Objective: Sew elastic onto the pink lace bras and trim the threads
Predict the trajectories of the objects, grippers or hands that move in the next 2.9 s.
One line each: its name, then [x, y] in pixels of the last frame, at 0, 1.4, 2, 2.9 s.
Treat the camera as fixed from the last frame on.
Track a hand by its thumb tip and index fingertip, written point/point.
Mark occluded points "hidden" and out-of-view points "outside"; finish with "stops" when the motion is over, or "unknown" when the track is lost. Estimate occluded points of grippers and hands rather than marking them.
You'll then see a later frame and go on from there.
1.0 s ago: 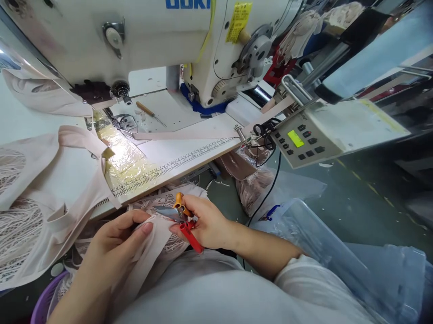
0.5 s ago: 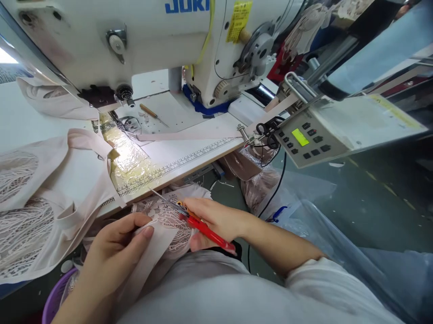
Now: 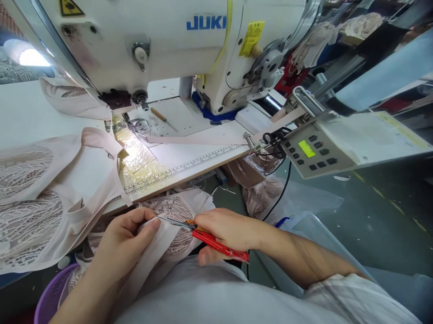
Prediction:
scissors with red and orange handles: [194, 229] [176, 219] [180, 215] [310, 165]
pink lace bra: [168, 238] [155, 246] [163, 248] [107, 289]
left hand: [165, 219]/[157, 226] [148, 220]/[147, 219] [160, 226]/[155, 202] outside/[104, 306]
right hand: [202, 245]/[209, 238] [166, 236]/[187, 227] [176, 225]/[183, 225] [265, 170]/[275, 173]

